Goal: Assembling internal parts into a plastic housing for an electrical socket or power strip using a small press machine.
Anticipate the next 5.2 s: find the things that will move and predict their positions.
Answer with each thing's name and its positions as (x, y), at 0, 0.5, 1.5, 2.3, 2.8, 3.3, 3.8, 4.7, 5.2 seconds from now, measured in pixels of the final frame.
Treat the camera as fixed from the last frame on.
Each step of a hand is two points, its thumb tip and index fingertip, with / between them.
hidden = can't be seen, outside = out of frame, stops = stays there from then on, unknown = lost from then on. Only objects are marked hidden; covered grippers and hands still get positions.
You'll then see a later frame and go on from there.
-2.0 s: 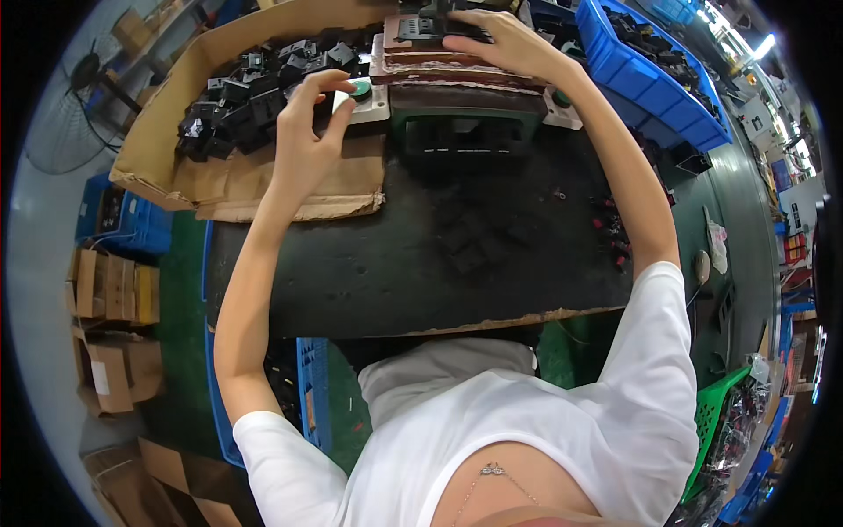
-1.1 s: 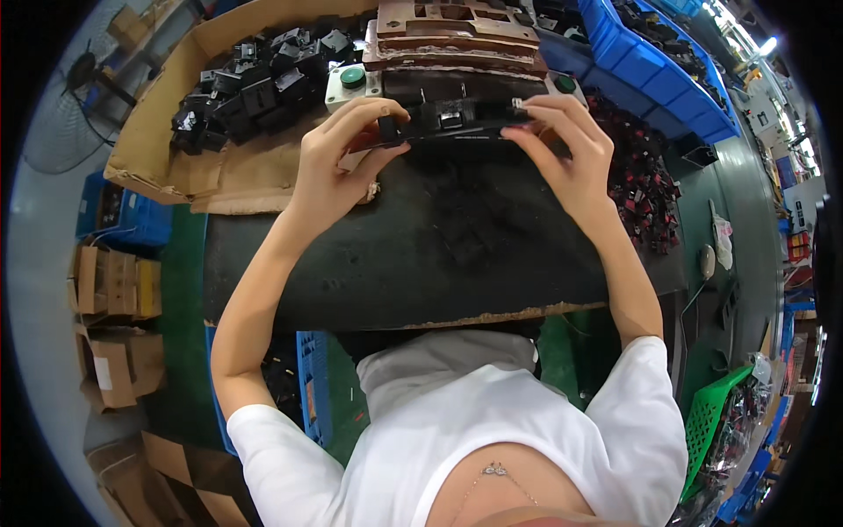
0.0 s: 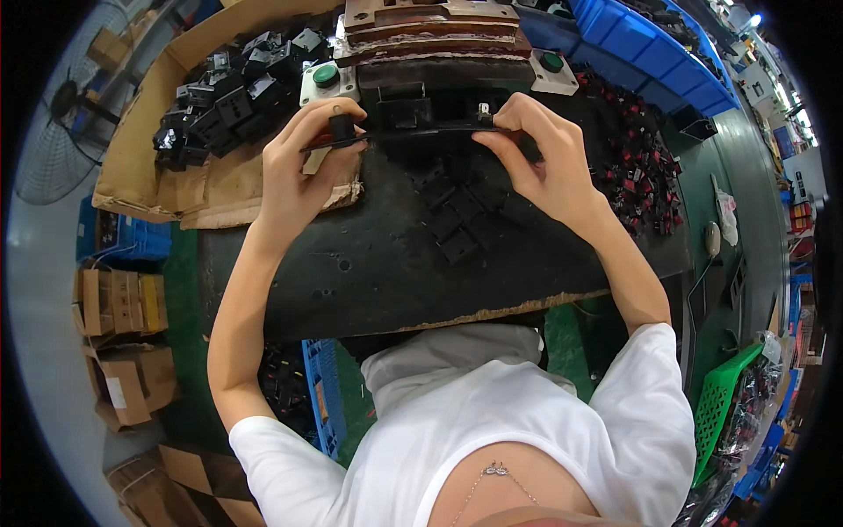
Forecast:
black faceplate with sockets and red switch: (415, 126) (415, 127) (408, 134) (213, 205) (163, 257) (174, 372) hidden hidden hidden
black slotted faceplate: hidden hidden hidden (457, 125) (447, 114) (455, 81) outside (436, 1) (436, 1)
large black socket module: hidden hidden hidden hidden hidden hidden hidden (225, 67) outside
left hand: (356, 142)/(357, 112) (352, 142)/(358, 110) (370, 159)/(359, 125) (185, 254)/(154, 232) (150, 301)/(118, 283) (150, 409)/(116, 382) (188, 148)/(179, 173) (226, 86)/(209, 60) outside
right hand: (482, 137)/(509, 129) (482, 136)/(509, 129) (492, 105)/(487, 122) (473, 130)/(472, 109) (479, 108)/(474, 93) (491, 85)/(477, 74) outside (596, 66)/(587, 55) (614, 95)/(615, 90)

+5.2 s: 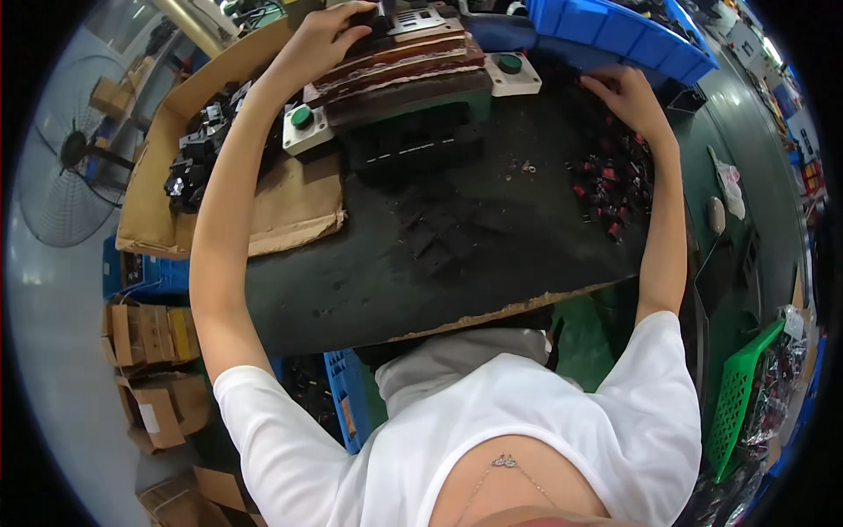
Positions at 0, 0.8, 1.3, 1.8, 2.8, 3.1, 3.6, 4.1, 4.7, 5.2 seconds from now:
small black socket module: hidden hidden hidden (452, 181) (352, 28) (358, 27) (361, 31) (360, 31) (359, 32) (351, 37)
red rocker switch: hidden hidden (589, 95) (564, 80) outside (446, 3) (443, 6) (440, 5) (438, 6) (442, 11)
left hand: (354, 33)/(360, 8) (376, 36)/(380, 7) (478, 222)/(466, 194) (454, 203)/(467, 162) (348, 32)/(335, 17) (347, 29)/(339, 19) (357, 32)/(350, 19) (354, 27)/(346, 21) (353, 35)/(345, 27) (308, 117)/(302, 111)
right hand: (588, 83)/(591, 78) (577, 82)/(571, 72) (575, 109)/(589, 100) (575, 71)/(562, 68) (449, 6)/outside (444, 5)/(439, 0) (440, 12)/(440, 7) (443, 10)/(441, 7) (443, 11)/(441, 7) (517, 63)/(522, 57)

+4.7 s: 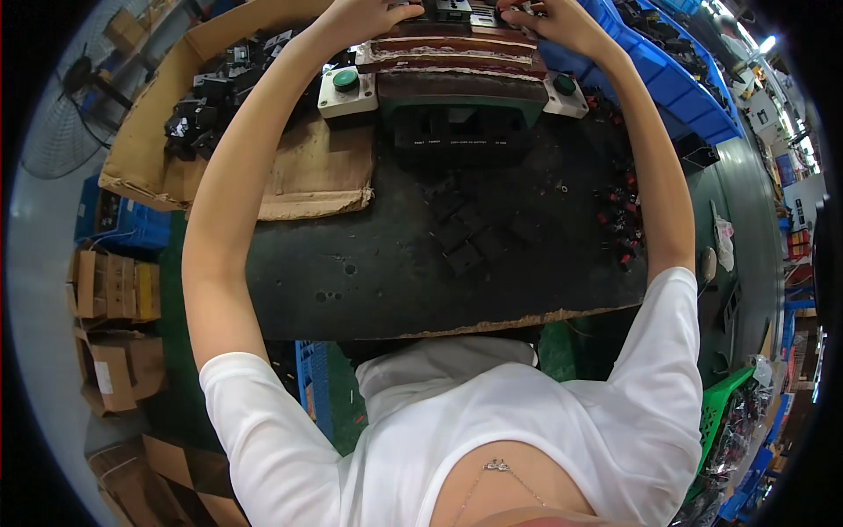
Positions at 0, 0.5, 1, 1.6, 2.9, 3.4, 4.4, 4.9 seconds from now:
black slotted faceplate: (460, 18) (460, 18) hidden hidden (445, 105) (445, 118) (443, 121) (448, 112)
large black socket module: (453, 11) (453, 11) hidden hidden (440, 104) (443, 115) (444, 120) (450, 113)
small black socket module: (425, 11) (420, 12) hidden hidden (389, 106) (386, 109) (384, 111) (392, 102)
red rocker switch: (504, 9) (506, 15) hidden hidden (537, 95) (516, 107) (514, 123) (513, 122)
left hand: (417, 11)/(411, 1) (350, 81)/(345, 74) (352, 73)/(341, 71) (348, 77)/(344, 64) (406, 120)/(402, 77) (393, 128)/(396, 84) (390, 128)/(385, 71) (338, 92)/(409, 105)
right hand: (513, 16)/(511, 11) (564, 84)/(569, 80) (567, 88)/(578, 97) (565, 89)/(580, 96) (505, 115)/(509, 51) (517, 125)/(520, 95) (514, 129)/(509, 96) (520, 109)/(509, 125)

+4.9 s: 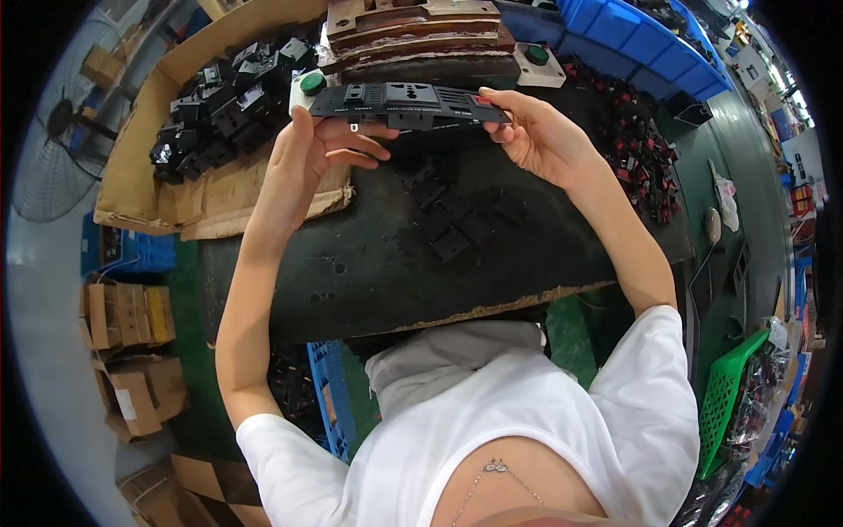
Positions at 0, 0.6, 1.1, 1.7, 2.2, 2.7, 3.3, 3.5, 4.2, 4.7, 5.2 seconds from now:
black slotted faceplate: (410, 101) (389, 131) (361, 128) (182, 301) (194, 422) hidden hidden hidden hidden hidden hidden
black slotted faceplate: hidden hidden hidden (439, 122) (431, 114) (389, 16) (405, 5) (414, 2) stops
large black socket module: (412, 101) (384, 126) (368, 122) (178, 294) hidden hidden hidden hidden hidden hidden hidden
small black socket module: (354, 100) (325, 131) (291, 151) (165, 350) hidden hidden hidden hidden hidden hidden hidden
red rocker switch: (483, 100) (464, 117) (465, 91) (202, 217) hidden hidden hidden hidden hidden hidden hidden
large black socket module: hidden hidden hidden hidden hidden hidden (230, 120) (227, 117) (339, 7) outside outside
left hand: (292, 102)/(371, 101) (374, 167)/(369, 140) (338, 147)/(313, 95) (180, 326)/(141, 309) (184, 400)/(171, 369) (211, 158)/(198, 140) (234, 128)/(227, 103) (227, 129)/(220, 101) (322, 19)/outside outside outside
right hand: (487, 86)/(477, 104) (483, 90)/(453, 100) (479, 119)/(476, 100) (467, 131)/(459, 108) (468, 120)/(459, 100) (430, 13)/(405, 0) (446, 1)/outside (529, 11)/(522, 6) (623, 115)/(612, 102) (618, 121)/(608, 106) (613, 118)/(608, 104)

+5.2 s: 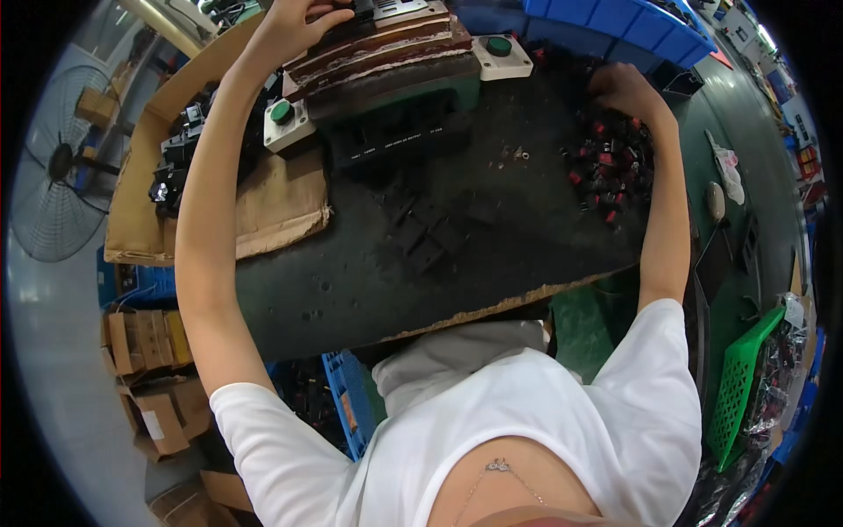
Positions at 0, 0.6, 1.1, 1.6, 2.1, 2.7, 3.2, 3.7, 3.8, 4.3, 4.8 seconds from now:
small black socket module: hidden hidden hidden hidden hidden hidden (398, 70) (320, 14) (322, 13) (322, 18) (325, 20)
left hand: (347, 11)/outside (328, 19)/outside (324, 22)/(334, 11) (337, 22)/(342, 3) (475, 225)/(462, 153) (481, 231)/(481, 189) (394, 84)/(396, 36) (305, 3)/(312, 1) (308, 3)/(314, 3) (313, 7)/(317, 5) (319, 8)/(320, 7)
right hand: (599, 100)/(592, 85) (563, 72)/(557, 66) (548, 58)/(544, 45) (553, 84)/(549, 69) (553, 73)/(554, 45) (566, 75)/(566, 51) (559, 78)/(555, 57) (554, 79)/(549, 57) (554, 79)/(549, 57) (552, 84)/(547, 63) (551, 85)/(545, 64)

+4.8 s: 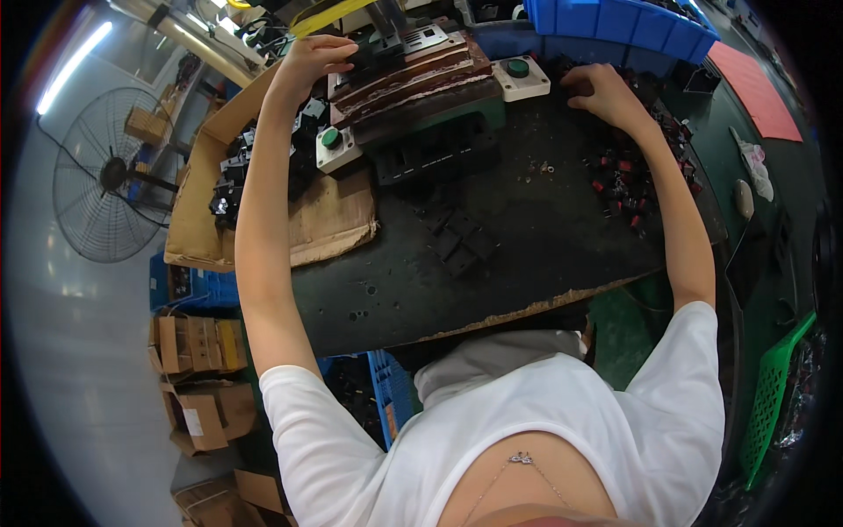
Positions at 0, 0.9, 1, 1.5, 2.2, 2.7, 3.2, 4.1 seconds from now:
red rocker switch: hidden hidden hidden (533, 117) (534, 131) (546, 137) (561, 127) (446, 20)
left hand: (354, 45)/(355, 42) (361, 51)/(358, 47) (359, 49)/(356, 48) (309, 116)/(310, 110) (347, 162)/(335, 132) (351, 167)/(337, 131) (350, 168)/(334, 131) (354, 163)/(334, 129)
right hand: (574, 100)/(567, 80) (572, 102)/(564, 83) (573, 104)/(565, 83) (569, 96)/(562, 89) (524, 141)/(520, 128) (544, 150)/(536, 138) (549, 150)/(552, 130) (443, 26)/(443, 16)

